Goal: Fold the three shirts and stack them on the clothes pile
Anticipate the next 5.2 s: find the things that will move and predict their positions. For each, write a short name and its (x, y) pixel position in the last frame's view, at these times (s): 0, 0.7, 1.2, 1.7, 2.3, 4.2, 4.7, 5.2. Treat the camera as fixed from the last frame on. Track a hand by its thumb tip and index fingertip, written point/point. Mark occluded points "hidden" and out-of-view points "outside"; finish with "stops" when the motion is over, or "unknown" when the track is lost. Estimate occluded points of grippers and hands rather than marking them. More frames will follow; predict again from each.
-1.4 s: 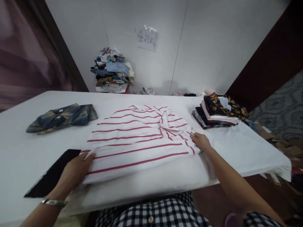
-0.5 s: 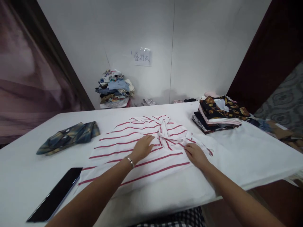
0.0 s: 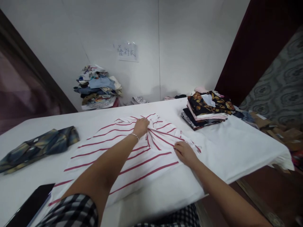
white shirt with red stripes: (135, 154) (128, 160) (131, 155) (130, 155) (130, 157) (128, 154) (128, 153) (121, 158)
left hand: (145, 126)/(149, 126) (106, 141)/(110, 143) (105, 196)/(112, 181) (98, 189)/(101, 195) (59, 221)/(67, 220) unknown
right hand: (176, 149)/(172, 149) (177, 150)/(174, 148) (179, 150)/(176, 148) (178, 150)/(177, 147) (180, 152)/(178, 150) (181, 140)/(178, 138) (190, 133)/(190, 131) (186, 136)/(185, 133)

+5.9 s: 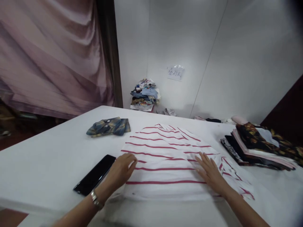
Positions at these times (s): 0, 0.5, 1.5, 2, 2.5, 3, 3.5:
white shirt with red stripes: (168, 163) (171, 160) (165, 156) (172, 160) (171, 160) (169, 160) (170, 168)
left hand: (136, 160)/(137, 163) (159, 125)/(159, 124) (194, 161)/(201, 167) (149, 131)/(152, 125) (148, 131)/(152, 123) (149, 128)/(150, 128) (141, 153)/(147, 153)
right hand: (197, 170)/(193, 158) (191, 171)/(188, 160) (202, 154)/(197, 154) (220, 123)/(214, 124) (233, 107)/(224, 107) (250, 112)/(240, 112) outside/(295, 163)

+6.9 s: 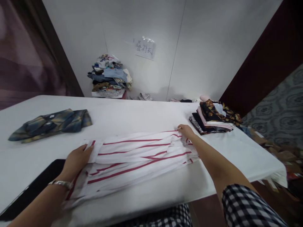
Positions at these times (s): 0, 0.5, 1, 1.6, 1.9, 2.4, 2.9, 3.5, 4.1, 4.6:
white shirt with red stripes: (140, 159) (139, 160) (140, 159) (152, 157) (151, 156) (151, 156) (152, 155) (165, 153) (162, 152) (159, 151)
right hand: (178, 129)/(177, 129) (165, 141)/(166, 135) (174, 138)/(175, 132) (177, 139)/(178, 134) (178, 139)/(177, 138) (179, 139)/(177, 138) (179, 138)/(177, 137) (180, 138)/(177, 137) (179, 138)/(177, 137) (150, 159)/(149, 149)

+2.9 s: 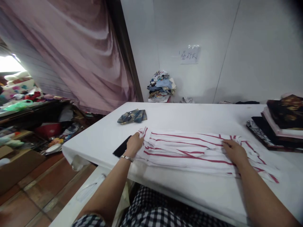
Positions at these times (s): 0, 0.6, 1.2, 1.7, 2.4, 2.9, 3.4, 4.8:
white shirt with red stripes: (187, 150) (201, 152) (198, 151) (195, 149) (187, 149) (189, 148) (200, 151) (193, 152)
left hand: (141, 138)/(141, 139) (170, 138)/(169, 134) (171, 146)/(167, 138) (164, 139)/(161, 134) (155, 140)/(154, 136) (157, 136)/(157, 132) (184, 146)/(183, 139) (177, 144)/(174, 142)
right hand: (223, 143)/(221, 142) (224, 143)/(221, 141) (223, 142)/(220, 141) (185, 152)/(185, 144) (169, 149)/(171, 139) (172, 147)/(173, 140) (205, 151)/(205, 145) (196, 155)/(198, 143)

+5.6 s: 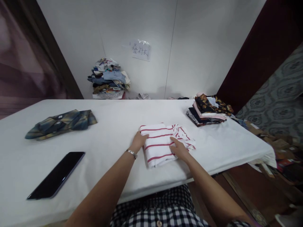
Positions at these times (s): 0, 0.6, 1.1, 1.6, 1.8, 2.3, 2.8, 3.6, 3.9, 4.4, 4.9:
white shirt with red stripes: (164, 143) (164, 145) (163, 146) (163, 136) (165, 111) (154, 143) (157, 143) (151, 144) (151, 144) (151, 141) (152, 142)
left hand: (148, 135)/(142, 132) (146, 133)/(139, 127) (164, 131)/(163, 123) (164, 118)/(165, 115) (154, 100)/(153, 92) (138, 158)/(139, 143) (143, 137)/(142, 134) (148, 141)/(148, 134) (147, 141)/(147, 134) (143, 155)/(148, 147) (149, 156)/(155, 152)
right hand: (171, 147)/(170, 138) (183, 158)/(186, 153) (176, 150)/(177, 152) (177, 137)/(180, 141) (183, 115)/(182, 115) (176, 154)/(170, 154) (170, 137)/(170, 130) (156, 140)/(158, 132) (155, 140)/(157, 131) (167, 144)/(165, 150) (162, 140)/(155, 142)

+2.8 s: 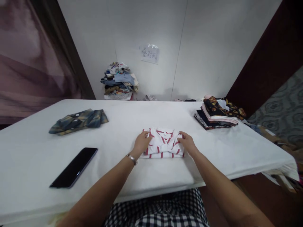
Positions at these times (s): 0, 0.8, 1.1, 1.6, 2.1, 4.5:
white shirt with red stripes: (164, 144) (158, 145) (158, 145) (158, 141) (160, 142) (229, 100)
left hand: (151, 136)/(150, 134) (156, 141)/(155, 134) (154, 141)/(155, 134) (151, 154)/(156, 147) (156, 156)/(162, 152) (145, 146)/(146, 140)
right hand: (178, 138)/(177, 132) (163, 140)/(165, 132) (163, 140)/(165, 132) (176, 145)/(173, 150) (170, 140)/(163, 142) (172, 136)/(170, 135)

